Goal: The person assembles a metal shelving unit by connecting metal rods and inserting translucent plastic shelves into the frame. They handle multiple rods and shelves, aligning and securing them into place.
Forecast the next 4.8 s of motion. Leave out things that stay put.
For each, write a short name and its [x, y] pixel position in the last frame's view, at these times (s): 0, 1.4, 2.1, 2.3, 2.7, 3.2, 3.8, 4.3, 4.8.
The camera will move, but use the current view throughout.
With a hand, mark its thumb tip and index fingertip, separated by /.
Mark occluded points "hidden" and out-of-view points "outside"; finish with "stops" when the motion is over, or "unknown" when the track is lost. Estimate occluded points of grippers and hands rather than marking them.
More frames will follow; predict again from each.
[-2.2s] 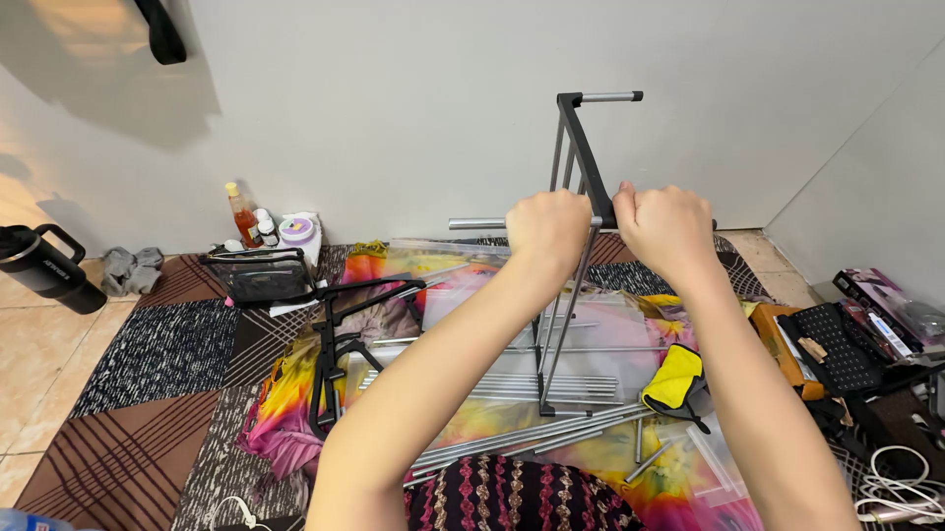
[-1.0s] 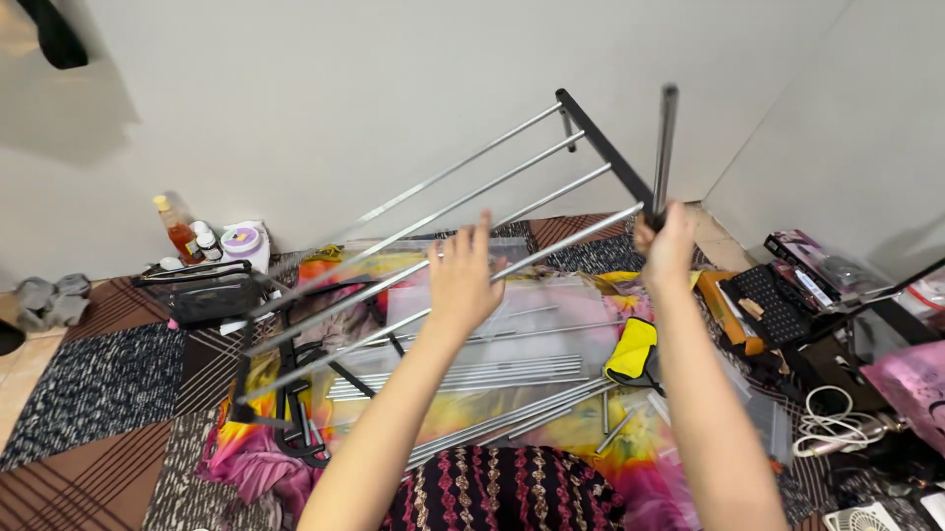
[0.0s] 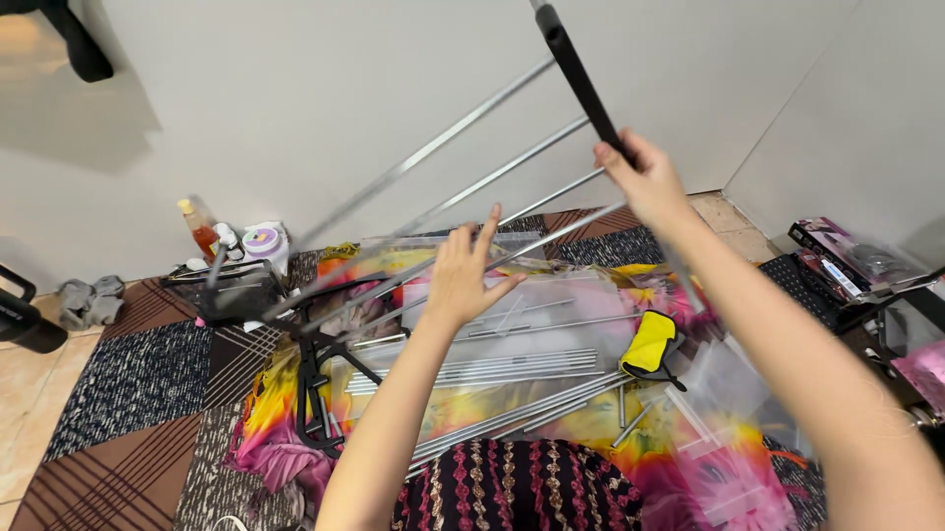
rack shelf of four metal rods with black end brackets: [450, 214] [538, 201] [493, 196] [502, 200] [507, 244] [463, 243] [478, 274] [477, 272] [486, 270]
short silver metal tube: [622, 406] [622, 406] [617, 395] [618, 393] [618, 267] [548, 258] [529, 268] [526, 266] [555, 270]
left hand: [521, 278]/[492, 212] [512, 213]/[514, 202] [519, 235]/[530, 247] [529, 233]/[529, 212] [512, 222]/[517, 209] [501, 215]/[526, 206] [484, 213]/[523, 220] [485, 210]/[525, 219] [507, 202]/[542, 207]
right hand: [600, 149]/[600, 159] [623, 342]/[626, 342] [599, 405]/[624, 395] [607, 400]/[618, 415] [629, 286]/[617, 276] [566, 264]/[568, 242] [549, 265]/[562, 252] [542, 270]/[560, 271] [571, 281]/[601, 274]

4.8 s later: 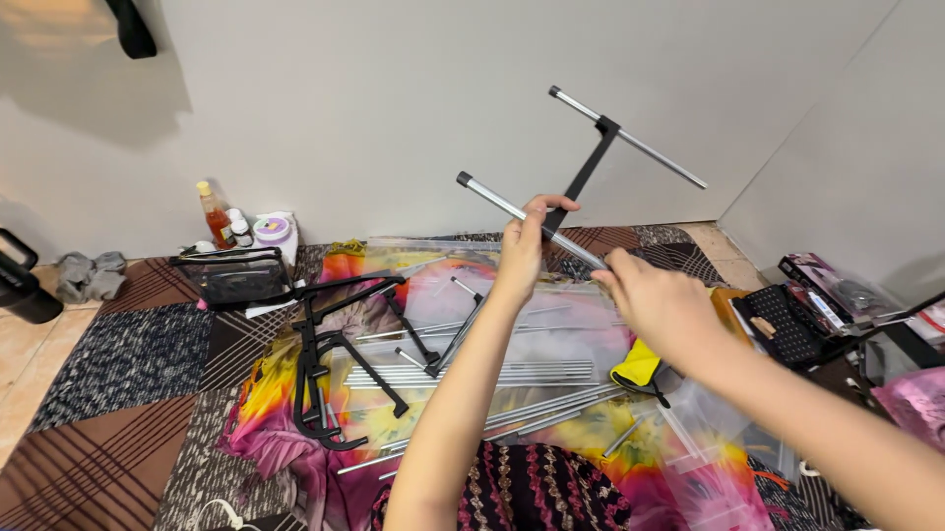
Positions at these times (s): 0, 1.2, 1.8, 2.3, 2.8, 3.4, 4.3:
rack shelf of four metal rods with black end brackets: [514, 263] [511, 273] [515, 278] [512, 247] [517, 311] [483, 319] [472, 324]
short silver metal tube: [591, 260] [598, 265] [589, 262] [541, 188] [426, 304] [356, 374] [334, 382]
left hand: [539, 200]/[571, 207] [549, 213]/[576, 221] [542, 215]/[573, 224] [435, 163]/[474, 161] [348, 297]/[370, 279] [340, 379]/[360, 357] [440, 385]/[430, 366]
right hand: [594, 278]/[622, 273] [611, 288]/[632, 279] [590, 269]/[605, 295] [664, 231]/[637, 258] [559, 313]/[561, 308] [509, 305]/[501, 300] [489, 370]/[489, 364]

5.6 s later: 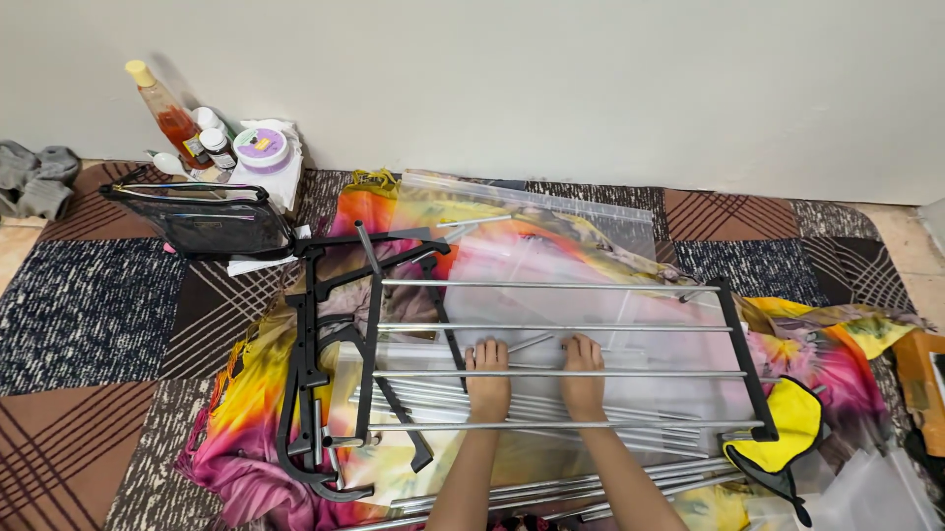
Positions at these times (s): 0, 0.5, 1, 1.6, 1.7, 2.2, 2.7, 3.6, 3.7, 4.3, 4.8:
rack shelf of four metal rods with black end brackets: [558, 351] [558, 351] [558, 351] [558, 351] [558, 351] [563, 369] [559, 333] [491, 330] [494, 329] [489, 320] [488, 298]
short silver metal tube: [343, 441] [343, 441] [343, 441] [343, 441] [343, 441] [343, 441] [330, 329] [272, 270] [271, 249] stops
short silver metal tube: [543, 367] [590, 429] [648, 484] [730, 422] [756, 424] [817, 458] [760, 421] [658, 434] [670, 440] [735, 355] [718, 322]
short silver metal tube: [524, 345] [540, 430] [597, 457] [559, 455] stops
left hand: [502, 362]/[501, 342] [517, 448]/[513, 427] [591, 486]/[591, 475] [705, 469]/[706, 452] [725, 466]/[723, 450] [616, 439]/[607, 427] [591, 418]/[585, 409] [515, 408]/[514, 377] [582, 441]/[567, 404] [627, 438]/[596, 424] [688, 383]/[664, 336]
right hand: [568, 353]/[566, 341] [570, 452]/[561, 437] [653, 444]/[661, 432] [734, 449]/[710, 424] [761, 441]/[735, 417] [806, 441]/[785, 441] [736, 409]/[738, 430] [662, 439]/[665, 432] [677, 447]/[681, 437] [729, 364]/[720, 355] [699, 339]/[699, 330]

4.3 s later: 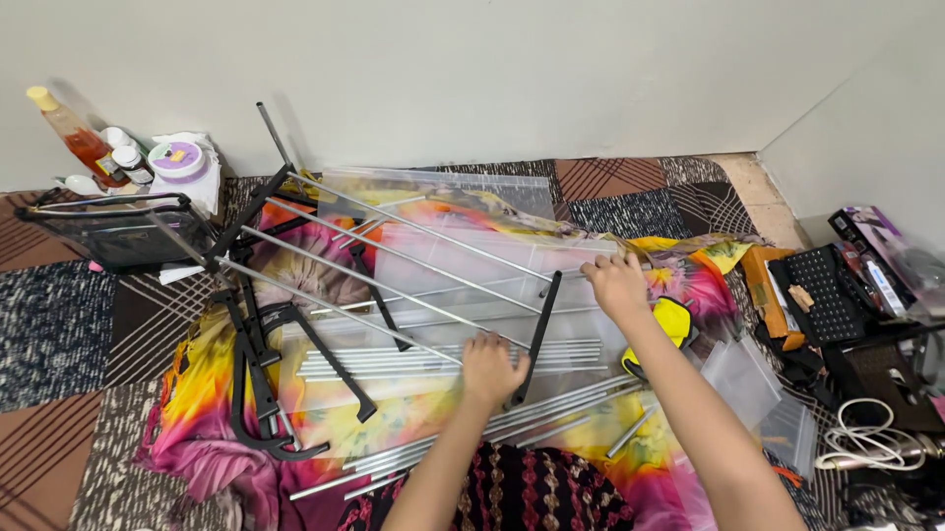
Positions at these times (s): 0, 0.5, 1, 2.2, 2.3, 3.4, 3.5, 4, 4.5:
rack shelf of four metal rods with black end brackets: [396, 276] [395, 259] [383, 269] [381, 267] [384, 270] [418, 265] [422, 266] [413, 257] [401, 264]
short silver metal tube: [180, 240] [180, 240] [180, 240] [180, 240] [180, 240] [182, 162] [202, 150] [208, 165] [197, 176]
short silver metal tube: [598, 270] [584, 247] [571, 255] [566, 264] [566, 261] [604, 274] [603, 281] [575, 295] [572, 292]
left hand: [524, 351]/[502, 349] [570, 301]/[547, 267] [556, 301]/[543, 305] [553, 303]/[542, 309] [554, 303]/[542, 307] [401, 308]/[369, 306] [395, 304]/[370, 299] [514, 318]/[495, 301] [521, 328]/[501, 341]
right hand: [594, 278]/[588, 273] [572, 263]/[572, 257] [567, 267]/[567, 259] [553, 268]/[556, 263] [556, 261]/[553, 250] [623, 242]/[627, 263] [620, 253]/[624, 272] [575, 284]/[582, 303] [594, 265]/[580, 299]

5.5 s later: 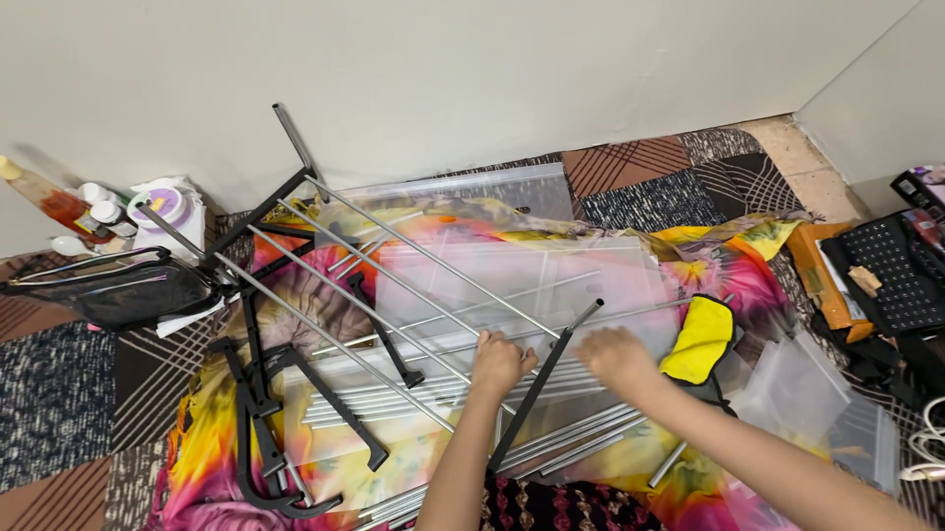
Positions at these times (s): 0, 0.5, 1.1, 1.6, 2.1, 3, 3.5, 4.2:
rack shelf of four metal rods with black end brackets: [396, 299] [393, 296] [393, 293] [393, 300] [392, 294] [396, 298] [378, 328] [368, 360]
short silver metal tube: [171, 232] [171, 232] [171, 232] [171, 232] [171, 232] [163, 244] [107, 458] hidden
short silver metal tube: [585, 316] [585, 312] [586, 315] [582, 314] [583, 310] [593, 297] [551, 197] [500, 197]
short silver metal tube: [490, 416] [490, 416] [490, 416] [490, 416] [490, 416] [490, 416] [490, 416] [544, 408]
left hand: [532, 351]/[515, 365] [531, 347]/[513, 360] [529, 347]/[511, 359] [530, 349]/[512, 362] [529, 346]/[512, 359] [455, 338]/[448, 319] [485, 326]/[470, 329] [470, 324]/[458, 330]
right hand: [587, 356]/[572, 340] [586, 314]/[589, 314] [584, 323]/[595, 320] [580, 318]/[579, 315] [586, 322]/[588, 325] [586, 303]/[589, 304] [547, 210]/[543, 193] [534, 375]/[552, 378]

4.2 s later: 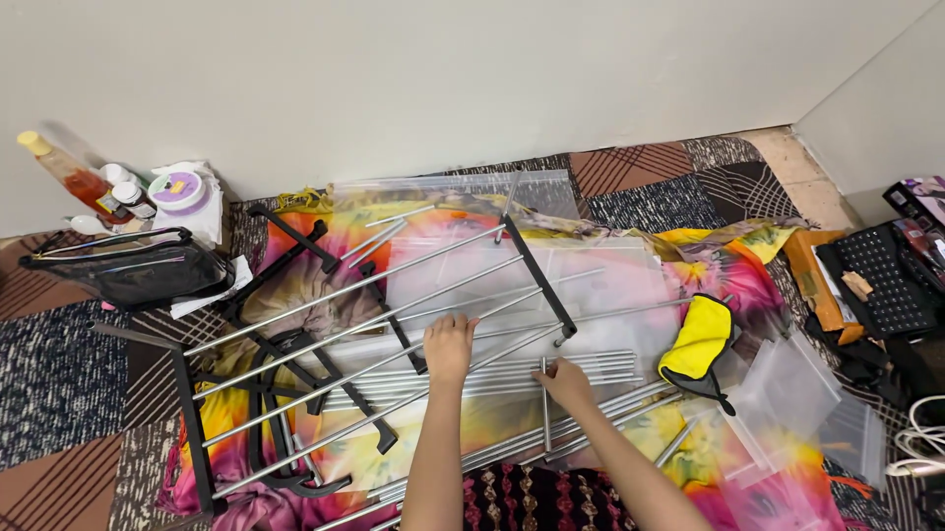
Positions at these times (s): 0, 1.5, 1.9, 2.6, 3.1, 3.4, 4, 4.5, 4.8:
short silver metal tube: [511, 196] [492, 173] stops
short silver metal tube: [546, 404] [567, 285] stops
left hand: [477, 319]/[464, 325] [518, 321]/[504, 333] stops
right hand: [536, 373]/[554, 377] [571, 284]/[582, 274] [587, 287]/[589, 279] [583, 284]/[584, 282] [590, 287]/[593, 286] [589, 291]/[588, 292] [588, 289]/[589, 278] [586, 299]/[587, 295] [578, 299]/[580, 293]

